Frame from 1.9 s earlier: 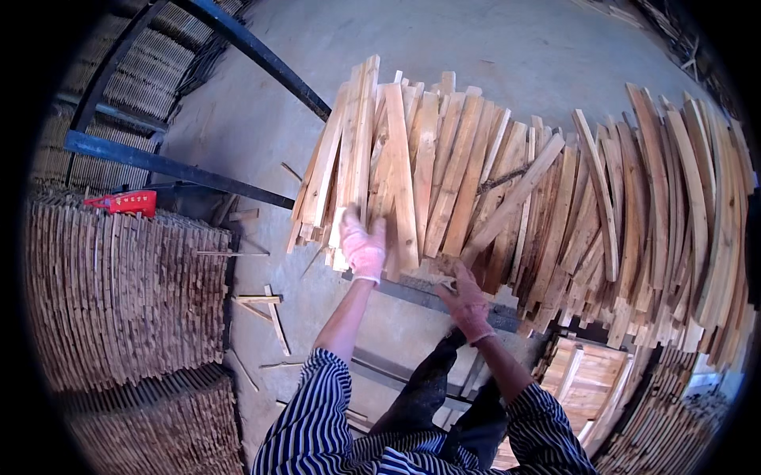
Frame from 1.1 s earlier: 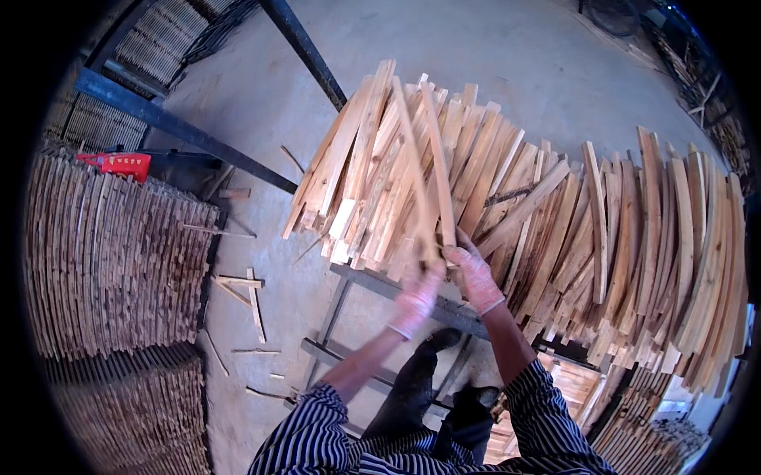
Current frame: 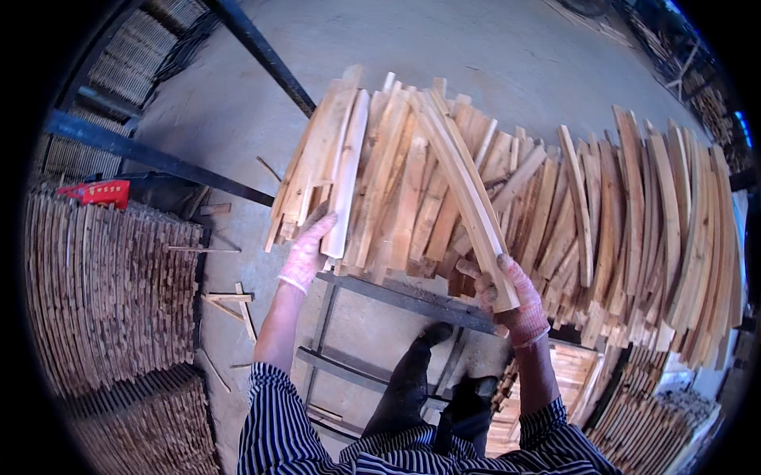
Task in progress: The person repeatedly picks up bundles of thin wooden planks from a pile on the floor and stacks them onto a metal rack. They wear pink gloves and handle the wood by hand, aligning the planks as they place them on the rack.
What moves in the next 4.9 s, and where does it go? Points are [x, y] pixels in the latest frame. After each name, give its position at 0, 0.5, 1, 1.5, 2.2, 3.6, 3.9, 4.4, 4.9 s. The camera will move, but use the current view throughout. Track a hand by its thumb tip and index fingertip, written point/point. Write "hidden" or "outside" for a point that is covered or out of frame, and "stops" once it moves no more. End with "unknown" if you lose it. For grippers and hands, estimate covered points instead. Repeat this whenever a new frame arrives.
small bundle of wooden slats: [466, 199] [435, 219] [483, 178] [418, 218] [511, 394] [482, 445] [475, 455] [485, 450] [503, 451]
flat pale wooden slat: hidden hidden [537, 382] [537, 382] [537, 382] [519, 391] [513, 390] [528, 390] [528, 390]
light wooden slat: [346, 173] [482, 197] stops
left hand: [334, 219]/[330, 207] [458, 301]/[451, 287] [367, 248]/[351, 214] [424, 305]/[414, 286] [523, 353]/[506, 353] [526, 374]/[535, 379] [520, 373]/[529, 380] [516, 405]/[534, 397] [452, 340]/[431, 313]
right hand: [510, 258]/[481, 261] [456, 325]/[458, 289] [475, 278]/[506, 245] [425, 323]/[440, 282] [510, 400]/[529, 392] [477, 450]/[487, 448] [471, 459]/[477, 455] [467, 469]/[481, 465] [492, 433]/[512, 433]

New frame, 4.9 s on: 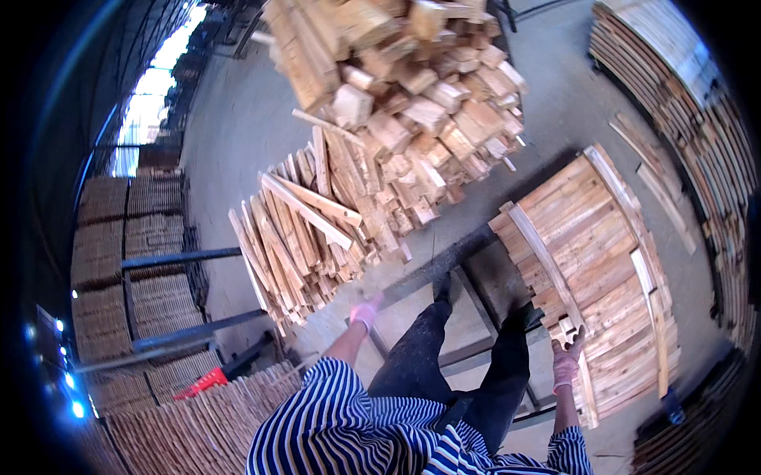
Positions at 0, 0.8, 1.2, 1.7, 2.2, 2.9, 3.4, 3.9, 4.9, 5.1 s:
small bundle of wooden slats: [575, 356] hidden hidden hidden hidden hidden hidden hidden [614, 371] [614, 371]
light wooden slat: [319, 202] [317, 197] [350, 208] hidden hidden hidden hidden hidden hidden hidden
bundle of wooden planks: hidden hidden hidden [312, 215] [268, 221] [281, 224] [284, 221] [311, 234] [599, 255] [631, 262]
left hand: [384, 296]/[363, 290] [348, 239]/[327, 234] [340, 218]/[323, 213] [337, 267]/[331, 255] [308, 248]/[296, 257] [303, 246]/[308, 256] [310, 242]/[325, 242] [323, 263]/[332, 251] [565, 214]/[574, 209] [587, 240]/[594, 232]
right hand: [554, 343]/[584, 325] [377, 267]/[388, 238] [357, 244]/[375, 236] [338, 236]/[344, 235] [302, 244]/[318, 225] [313, 241]/[323, 226] [310, 242]/[323, 227] [340, 283]/[361, 246] [586, 260]/[610, 235] [608, 262]/[628, 247]

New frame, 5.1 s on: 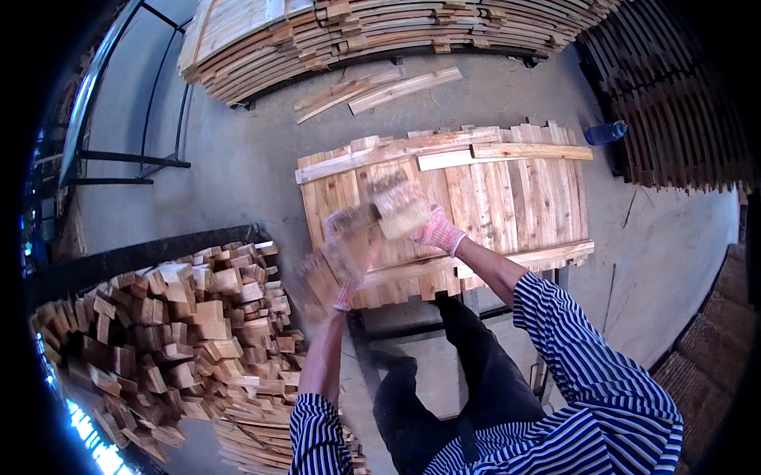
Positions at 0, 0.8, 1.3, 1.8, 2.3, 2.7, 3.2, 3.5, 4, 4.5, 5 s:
bundle of wooden planks: [375, 232] [541, 194] [532, 189] [539, 191] stops
large bundle of wooden planks: hidden hidden hidden [115, 365] [115, 365] [115, 365] [121, 359] [123, 373] [121, 376] [138, 406] [150, 398]
left hand: [358, 242]/[354, 227] [539, 193]/[515, 198] [440, 308]/[421, 303] [345, 434]/[339, 418] [257, 456]/[249, 438] [179, 463]/[180, 437] [128, 412]/[147, 418] [138, 445]/[147, 427] [130, 434]/[146, 435] outside/[134, 447] outside/[154, 453]
right hand: [379, 241]/[376, 198] [531, 193]/[545, 183] [510, 252]/[532, 229] [318, 318]/[324, 252] unknown

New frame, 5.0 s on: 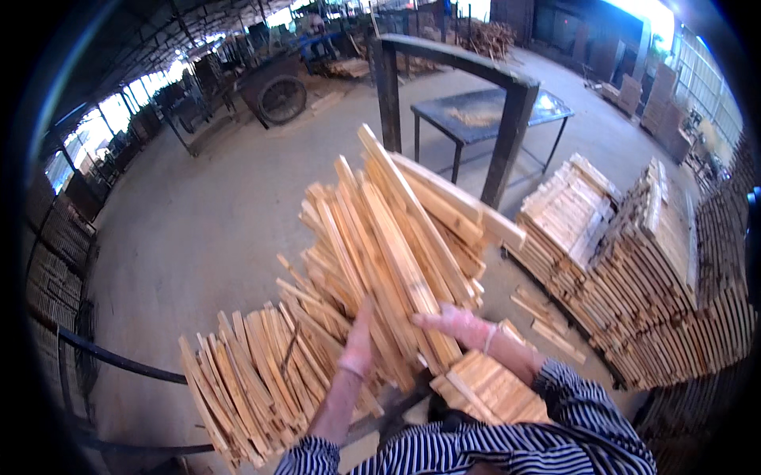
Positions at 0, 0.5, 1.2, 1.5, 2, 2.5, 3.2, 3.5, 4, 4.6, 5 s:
large bundle of wooden planks: [386, 279] [371, 279] [400, 300] [399, 300] [395, 336] [442, 309] [498, 393] [505, 363] [497, 385] [482, 387] [477, 387]
long orange-brown plank: hidden hidden hidden hidden hidden hidden hidden hidden hidden [545, 412] [557, 439]
left hand: [365, 295]/[388, 297] [358, 305]/[389, 306] [367, 328]/[382, 326] [372, 326]/[393, 330] [361, 354]/[376, 351] [442, 402]/[447, 373] [513, 370]/[515, 373] [515, 373]/[518, 360] [513, 375]/[505, 365] [508, 382]/[495, 367] [505, 381]/[493, 366]
right hand: [413, 326]/[421, 312] [384, 339]/[421, 313] [391, 349]/[416, 332] [400, 353]/[413, 335] [384, 387]/[399, 354] [464, 401]/[488, 362] [517, 396]/[533, 371] [525, 383]/[536, 361] [519, 379]/[532, 386] [533, 415]/[546, 422] [549, 438]/[557, 437]

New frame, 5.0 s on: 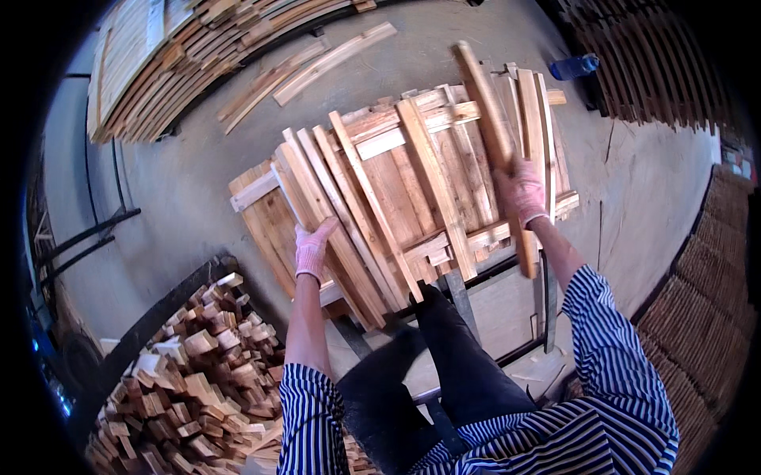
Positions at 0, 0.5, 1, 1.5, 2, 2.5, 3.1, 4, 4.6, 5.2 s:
large bundle of wooden planks: [342, 232] [298, 244] [298, 238] [286, 248] [279, 250] [285, 254] [279, 257] [286, 254] [287, 252] [262, 255]
long orange-brown plank: [504, 154] [540, 145] [540, 145] [540, 145] [540, 145] [540, 145] [540, 145] [540, 145] [540, 145] [532, 137]
thick yellowish plank: [440, 190] [438, 180] [376, 206] [420, 182] stops
bunch of narrow wooden strips: [363, 216] [363, 216] [363, 216] [358, 217] [316, 220] [320, 232] stops
greyish wooden plank: [507, 163] [507, 163] [507, 163] [507, 163] [507, 163] [507, 163] [511, 161] [340, 239] [321, 245] [305, 246]
left hand: [335, 220]/[308, 218] [287, 228]/[293, 225] [314, 238]/[286, 237] [300, 247]/[270, 251] [289, 245]/[275, 242] [281, 250]/[264, 243] [271, 255]/[257, 256] [284, 248]/[267, 246] [288, 245]/[275, 249] [260, 254]/[250, 249]
right hand: [494, 175]/[503, 158] [431, 200]/[448, 163] [364, 212]/[379, 175] [367, 210]/[379, 177] [330, 246]/[318, 217] [453, 181]/[467, 149] [497, 158]/[504, 129] [330, 245]/[323, 210] [331, 233]/[331, 206] [537, 154]/[538, 132]

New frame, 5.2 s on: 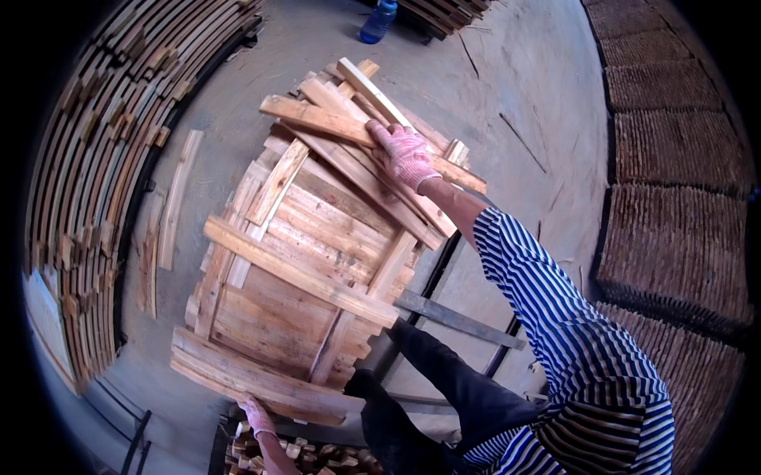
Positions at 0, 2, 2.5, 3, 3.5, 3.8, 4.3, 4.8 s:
bundle of wooden planks: [375, 160] [388, 157] [388, 166] [369, 171] [371, 181] [377, 193] [273, 338] [286, 309]
long orange-brown plank: [378, 138] [328, 240] [349, 221] [334, 226] stops
left hand: [249, 388]/[242, 385] [339, 225]/[318, 247] [376, 190]/[321, 195] [368, 174]/[361, 198] [376, 172]/[370, 185] [361, 195]/[363, 206] [270, 337]/[272, 330] [237, 386]/[248, 378]
right hand: [396, 149]/[381, 128] [387, 200]/[383, 169] [403, 164]/[414, 143] [388, 177]/[398, 154] [401, 165]/[409, 141] [383, 219]/[398, 192] [285, 345]/[295, 307] [285, 322]/[299, 284]

